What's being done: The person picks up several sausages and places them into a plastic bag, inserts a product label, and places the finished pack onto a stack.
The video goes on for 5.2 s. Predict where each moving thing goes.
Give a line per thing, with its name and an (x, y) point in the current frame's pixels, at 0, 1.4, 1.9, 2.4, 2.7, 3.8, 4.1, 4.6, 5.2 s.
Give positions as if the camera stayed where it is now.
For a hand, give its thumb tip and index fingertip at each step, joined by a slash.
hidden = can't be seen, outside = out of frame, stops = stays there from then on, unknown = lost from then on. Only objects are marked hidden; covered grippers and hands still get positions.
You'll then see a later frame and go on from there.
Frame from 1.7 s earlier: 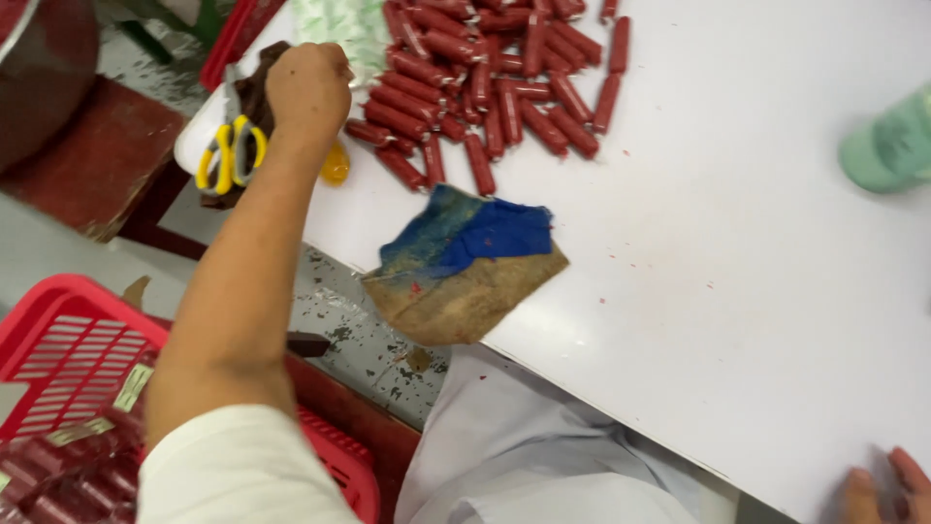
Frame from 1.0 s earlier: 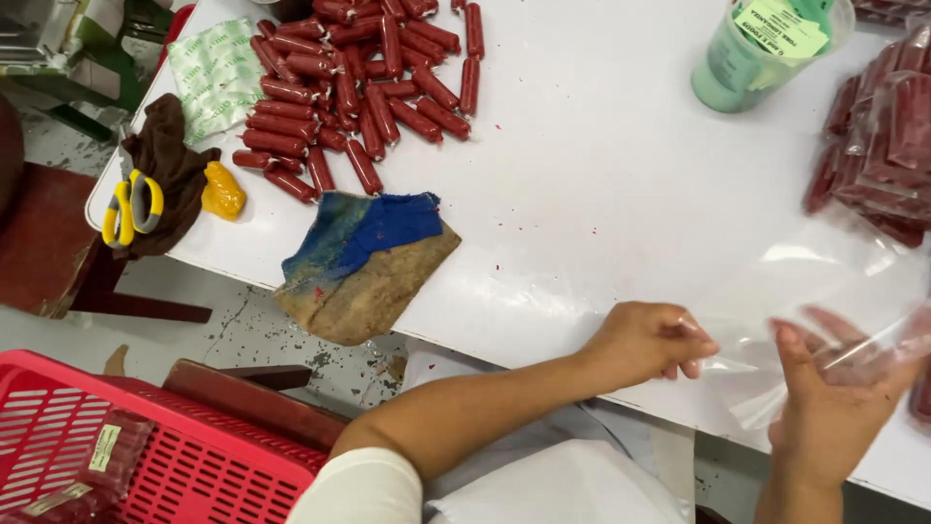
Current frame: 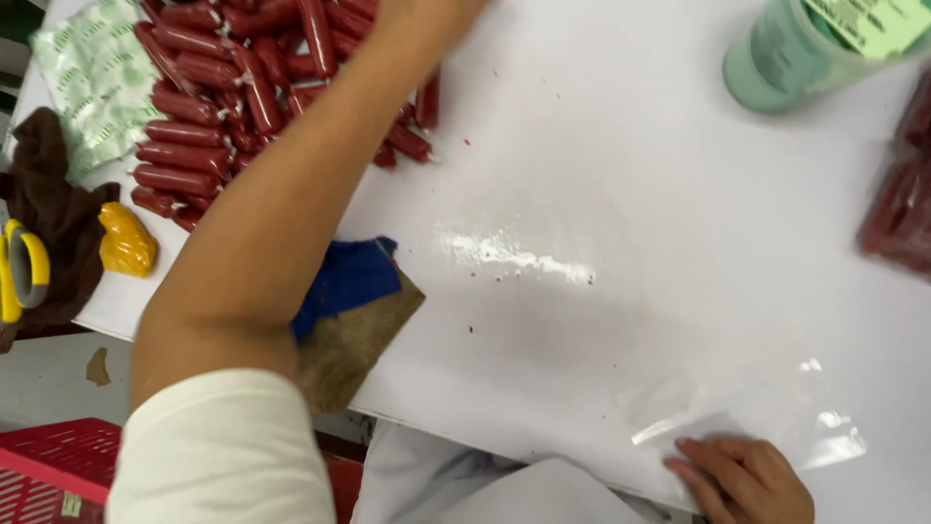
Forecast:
clear plastic bag: (749, 415) (761, 406) (766, 392) (766, 396) (750, 389) (761, 456) (821, 495) (825, 482) (753, 471)
bunch of red sausages: hidden (574, 264) (574, 264) (574, 264) (574, 264) (648, 521) outside (641, 466) (686, 492)
left hand: (523, 3)/outside outside (571, 201)/(544, 168) (426, 170)/(424, 165) (443, 154)/(441, 149) outside/(677, 508) outside (674, 519)/(686, 456) outside/(693, 458)
right hand: (676, 461)/(685, 442) (704, 482)/(682, 447) (706, 476)/(682, 439) (718, 484)/(690, 448) (716, 499)/(676, 449) outside/(714, 479) outside/(698, 509) (678, 519)/(677, 477) outside/(682, 485)

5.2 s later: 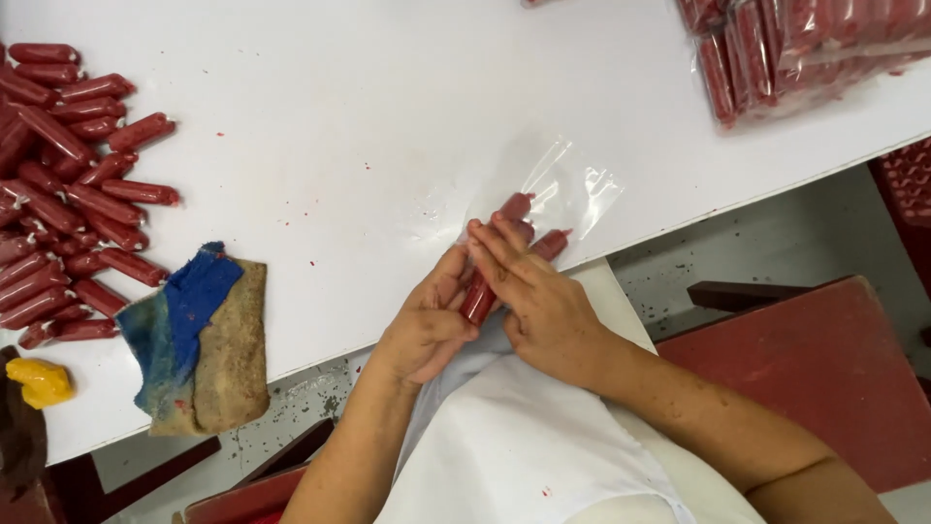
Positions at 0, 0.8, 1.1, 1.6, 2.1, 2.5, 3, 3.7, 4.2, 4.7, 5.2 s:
clear plastic bag: (538, 204) (483, 211) (488, 221) (477, 225) (477, 225) (477, 226) (484, 217) (492, 206) (513, 184) (528, 171) (497, 204)
bunch of red sausages: (506, 255) (494, 214) (492, 215) (496, 213) (496, 213) (496, 213) (496, 213) (496, 198) (514, 172) (533, 155) (499, 171)
single red sausage: hidden hidden hidden hidden (308, 307) (418, 294) (386, 292) hidden hidden hidden hidden
left hand: (488, 335)/(486, 225) (484, 277)/(476, 249) (506, 273)/(500, 241) (143, 206)/(159, 197) (312, 298)/(303, 263) (418, 310)/(408, 285) (388, 311)/(370, 286) (486, 235)/(484, 213) (489, 220)/(496, 211) (462, 236)/(450, 232) (452, 265)/(441, 252)
right hand: (512, 303)/(466, 243) (531, 199)/(519, 177) (513, 220)/(508, 191) (573, 180)/(578, 147) (550, 192)/(538, 149) (534, 210)/(505, 165) (518, 259)/(515, 228) (514, 183)/(483, 139) (514, 92)/(484, 72) (485, 223)/(450, 185) (536, 255)/(513, 208)

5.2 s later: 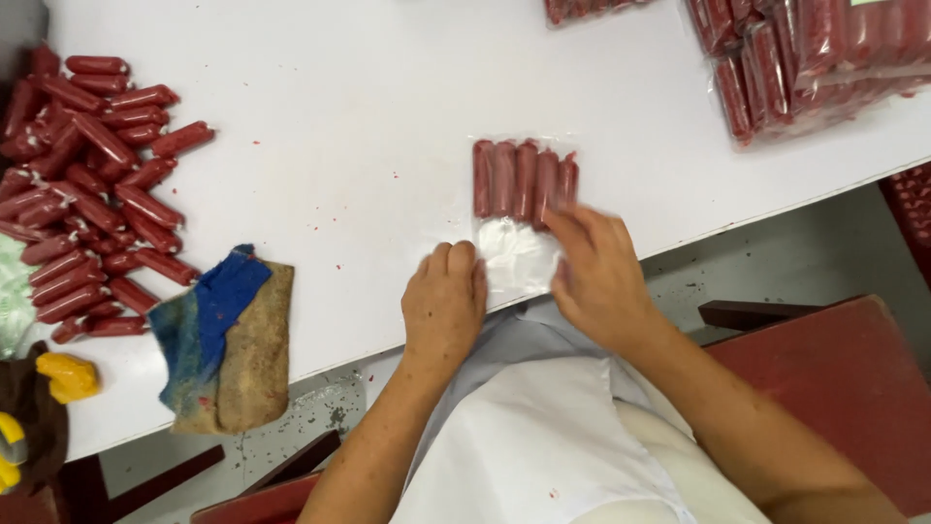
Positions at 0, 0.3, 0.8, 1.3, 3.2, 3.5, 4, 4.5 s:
clear plastic bag: (521, 211) (527, 204) (541, 199) (521, 200) (520, 223) (529, 196) (542, 197) (546, 190)
bunch of red sausages: (524, 180) (528, 182) (545, 183) (539, 196) (538, 219) (558, 190) (563, 194) (570, 188)
light green product label: hidden hidden hidden hidden hidden (525, 213) (507, 198) (559, 182)
left hand: (477, 267)/(468, 255) (564, 243)/(541, 208) (545, 228)/(527, 212) (390, 173)/(385, 168) (504, 251)/(506, 223) (495, 237)/(494, 228) (497, 207)/(485, 209) (519, 195)/(530, 215)
right hand: (561, 259)/(542, 212) (571, 271)/(561, 266) (539, 290)/(530, 278) (542, 187)/(541, 139) unknown

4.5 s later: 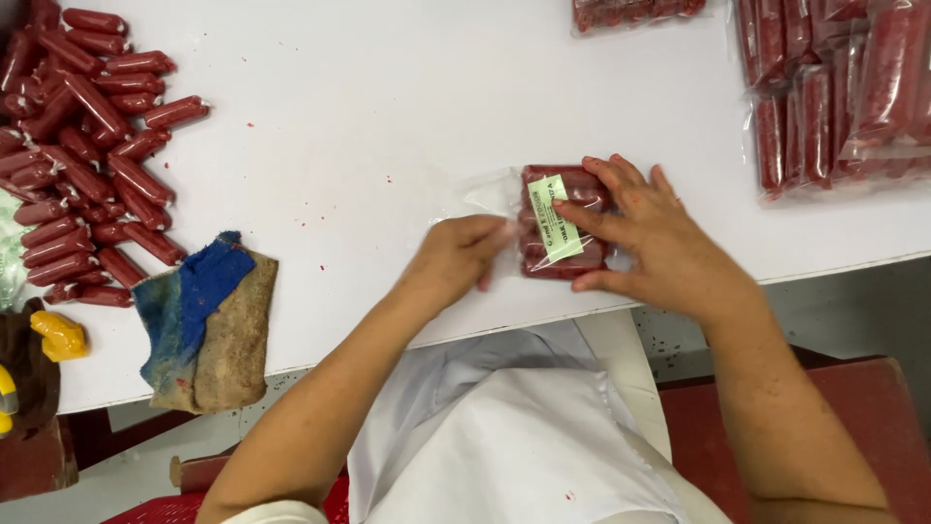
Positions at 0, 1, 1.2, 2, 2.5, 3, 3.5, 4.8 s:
clear plastic bag: (541, 221) (522, 267) (548, 299) (575, 260) (605, 166) (627, 54) (660, 69) (660, 69)
bunch of red sausages: (567, 221) (519, 264) (548, 295) (569, 262) (605, 169) (628, 53) (663, 70) (663, 70)
light green product label: (554, 217) hidden hidden hidden (612, 157) hidden hidden hidden
left hand: (510, 224)/(522, 244) (473, 306)/(460, 268) (510, 352)/(487, 338) (557, 301)/(576, 270) (579, 176)/(544, 125) (286, 292)/(244, 263) (45, 278)/(49, 260) (468, 269)/(477, 281)
right hand: (578, 275)/(555, 197) (610, 285)/(592, 286) (651, 311)/(625, 306) (594, 293)/(662, 165) (626, 167)/(733, 67) (588, 124)/(598, 54) (568, 252)/(577, 213) (477, 281)/(448, 214)

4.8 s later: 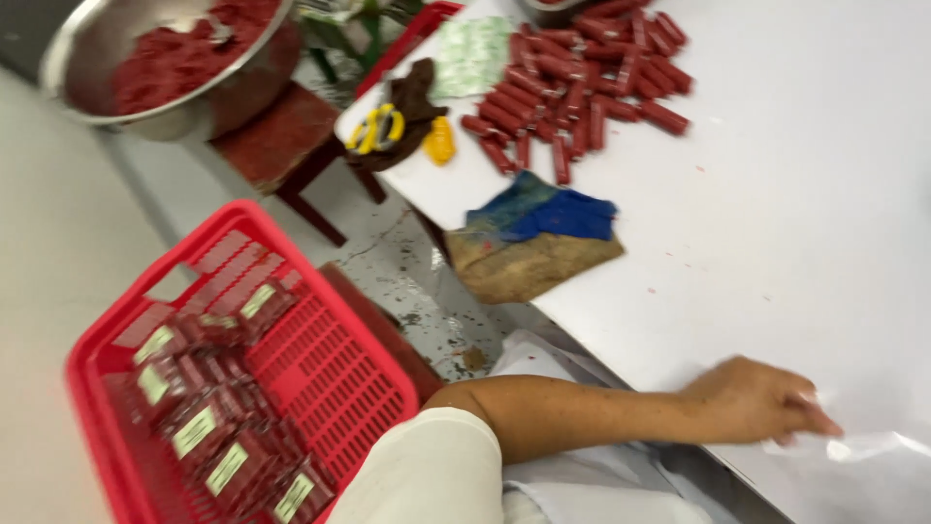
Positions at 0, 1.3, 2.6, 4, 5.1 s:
clear plastic bag: (866, 458) (858, 414) (906, 456) (897, 446) (891, 451)
blue and tan cloth: (532, 237) (532, 237) (802, 329) (604, 274) (604, 274)
left hand: (824, 423)/(807, 433) (716, 114)/(696, 112) (890, 390)/(915, 350) (716, 264)/(766, 246) (647, 157)/(670, 118)
right hand: (816, 436)/(895, 386) (785, 447)/(791, 441) (817, 459)/(821, 462) (836, 480)/(827, 479) (850, 512)/(819, 483)

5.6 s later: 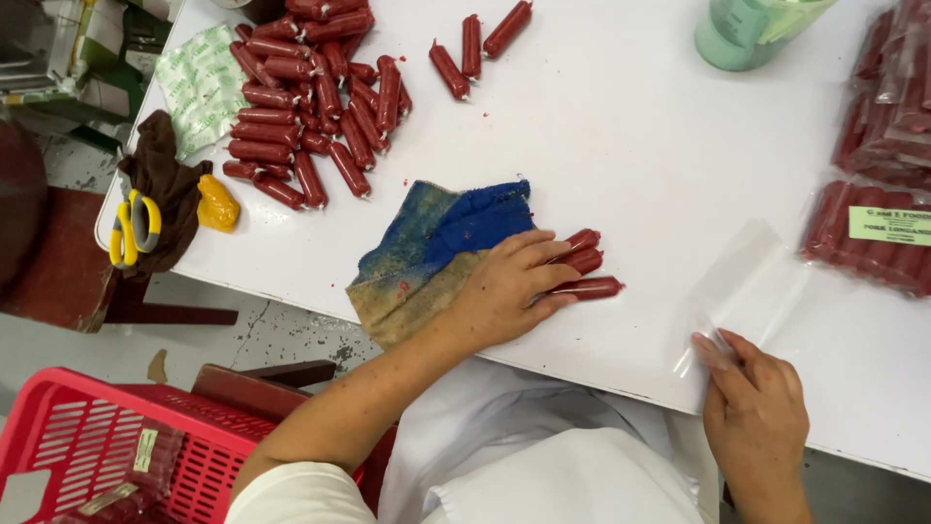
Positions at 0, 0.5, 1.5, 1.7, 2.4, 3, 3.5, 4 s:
clear plastic bag: (745, 298) (767, 305) (730, 297) (708, 295) (724, 337) (741, 344) (702, 327) (649, 314)
bunch of red sausages: (582, 265) (574, 275) (584, 308) (628, 443) (619, 367) (659, 345) (696, 330) (664, 314)
right hand: (732, 374)/(700, 339) (709, 363)/(702, 339) (700, 385)/(704, 340) (693, 380)/(691, 321) (663, 406)/(648, 320) (665, 399)/(666, 342) (625, 384)/(613, 337) (698, 325)/(707, 296)

